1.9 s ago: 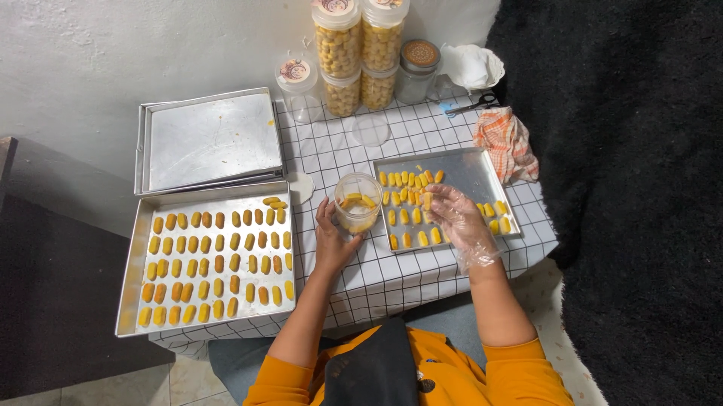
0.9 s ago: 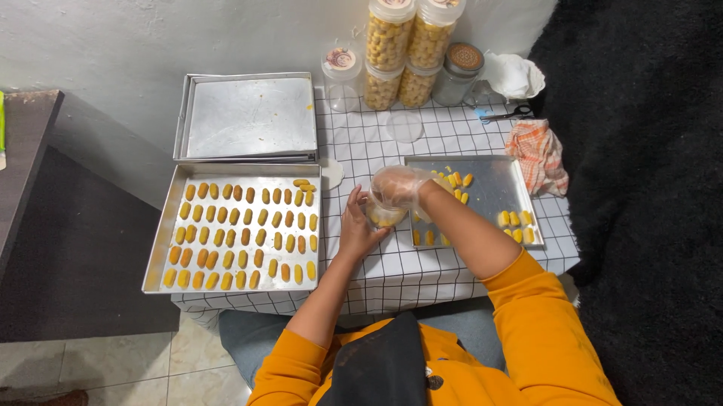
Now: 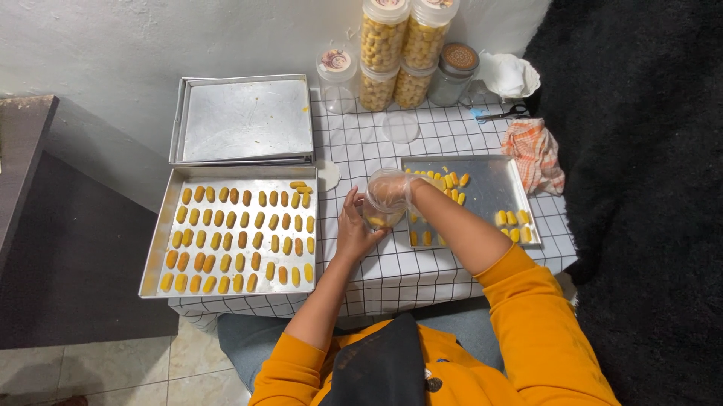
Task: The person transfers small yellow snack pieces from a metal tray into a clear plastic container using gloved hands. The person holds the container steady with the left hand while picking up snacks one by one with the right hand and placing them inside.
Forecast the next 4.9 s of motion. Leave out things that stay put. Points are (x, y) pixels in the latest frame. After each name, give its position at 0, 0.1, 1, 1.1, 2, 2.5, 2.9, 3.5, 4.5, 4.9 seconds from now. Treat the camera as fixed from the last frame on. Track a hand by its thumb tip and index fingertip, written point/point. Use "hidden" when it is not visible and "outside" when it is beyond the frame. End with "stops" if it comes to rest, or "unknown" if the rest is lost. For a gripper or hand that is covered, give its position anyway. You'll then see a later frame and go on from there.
yellow oblong snack piece: hidden hidden hidden hidden (473, 184) (435, 156) hidden hidden hidden hidden
right hand: (385, 209)/(375, 206) (386, 207)/(375, 207) (440, 163)/(434, 151) (453, 166)/(447, 152) (477, 186)/(471, 179) (436, 167)/(427, 146) (388, 206)/(376, 200) (380, 206)/(380, 209) (389, 183)/(381, 187) (462, 200)/(451, 191)

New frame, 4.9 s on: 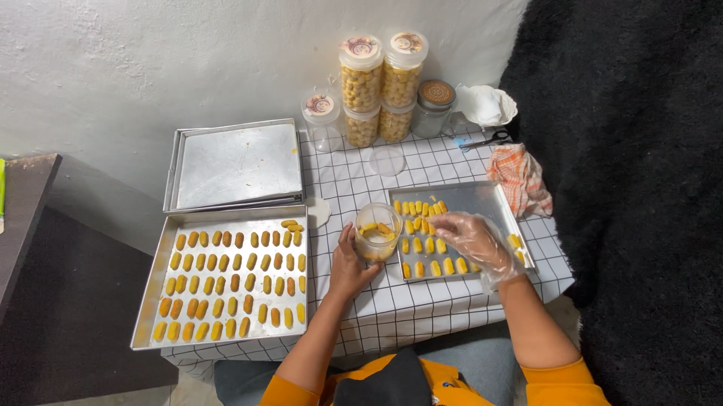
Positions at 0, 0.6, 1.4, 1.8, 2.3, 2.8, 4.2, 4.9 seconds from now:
yellow oblong snack piece: (448, 266) (448, 266) (455, 244) (426, 215) hidden hidden hidden hidden
right hand: (440, 233)/(429, 224) (448, 253)/(442, 243) (454, 251)/(445, 236) (422, 223)/(419, 202) (370, 242)/(364, 241) (375, 241)/(377, 243) (420, 203)/(413, 198) (448, 235)/(449, 226)

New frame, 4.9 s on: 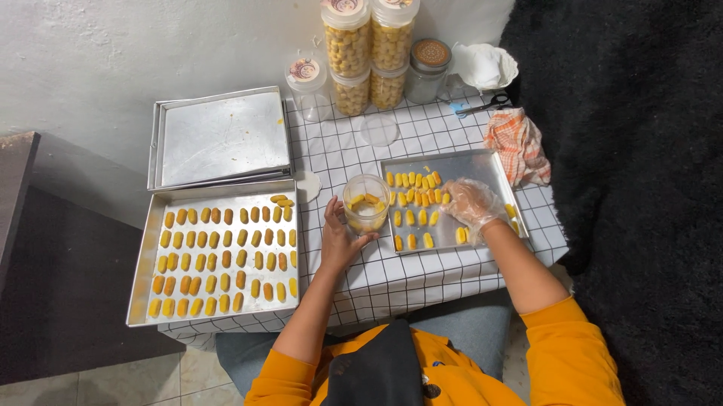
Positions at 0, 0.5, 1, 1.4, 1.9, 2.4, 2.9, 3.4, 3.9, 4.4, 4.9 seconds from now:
yellow oblong snack piece: (461, 235) (461, 235) (461, 235) (461, 235) (461, 235) (461, 235) (461, 235) (456, 240) (455, 234) (430, 215) (396, 191)
left hand: (376, 235)/(333, 197) (371, 232)/(334, 198) (367, 231)/(332, 198) (370, 231)/(334, 198) (370, 231)/(334, 198) (368, 231)/(336, 198) (371, 237)/(332, 200) (382, 221)/(328, 193) (372, 224)/(325, 199) stops
right hand: (444, 206)/(446, 196) (451, 189)/(440, 184) (377, 204)/(361, 200) (371, 212)/(362, 205) (364, 211)/(363, 214) (363, 202)/(360, 207) (395, 190)/(386, 184) (457, 243)/(458, 238) (459, 240)/(460, 243) (463, 237)/(467, 242) (397, 193)/(395, 187)

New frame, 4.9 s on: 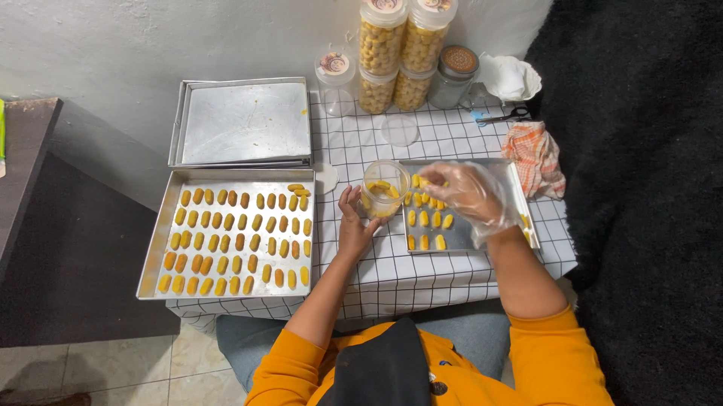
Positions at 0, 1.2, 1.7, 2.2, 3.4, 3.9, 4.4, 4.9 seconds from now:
yellow oblong snack piece: hidden hidden hidden (483, 235) (406, 185) hidden hidden hidden
right hand: (423, 185)/(421, 179) (379, 197)/(379, 204) (383, 192)/(378, 196) (459, 210)/(454, 195) (401, 192)/(398, 186) (381, 207)/(379, 204) (378, 203)/(375, 206) (374, 198)/(371, 205)

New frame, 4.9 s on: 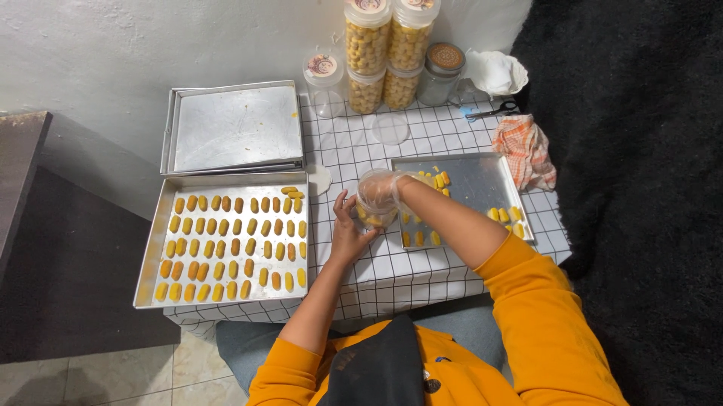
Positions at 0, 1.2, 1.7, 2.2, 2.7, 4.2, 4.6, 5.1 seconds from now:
yellow oblong snack piece: hidden (439, 221) (443, 206) hidden hidden hidden hidden hidden
yellow oblong snack piece: (442, 198) (442, 198) hidden hidden hidden (441, 200) (448, 205) (424, 187)
left hand: (379, 230)/(345, 192) (383, 229)/(337, 191) (379, 225)/(340, 194) (380, 224)/(340, 193) (378, 226)/(339, 194) (394, 226)/(343, 185) (387, 226)/(348, 191) (379, 228)/(348, 193)
right hand: (363, 200)/(362, 208) (446, 228)/(436, 217) (446, 211)/(441, 203) (383, 193)/(384, 195) (363, 201)/(365, 203) (437, 213)/(435, 194) (445, 213)/(445, 205) (414, 199)/(417, 187)

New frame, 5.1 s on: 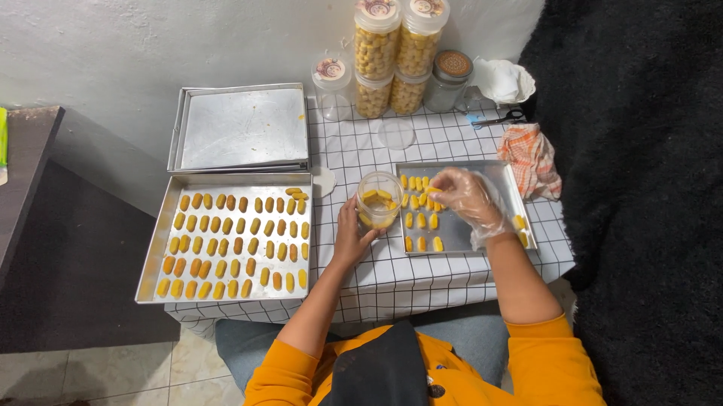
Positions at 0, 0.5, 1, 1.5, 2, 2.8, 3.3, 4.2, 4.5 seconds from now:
right hand: (421, 201)/(424, 189) (386, 209)/(378, 209) (372, 209)/(371, 210) (368, 206)/(369, 209) (416, 194)/(415, 181) (438, 224)/(427, 212) (380, 193)/(371, 196) (366, 208)/(366, 212) (372, 195)/(367, 188)

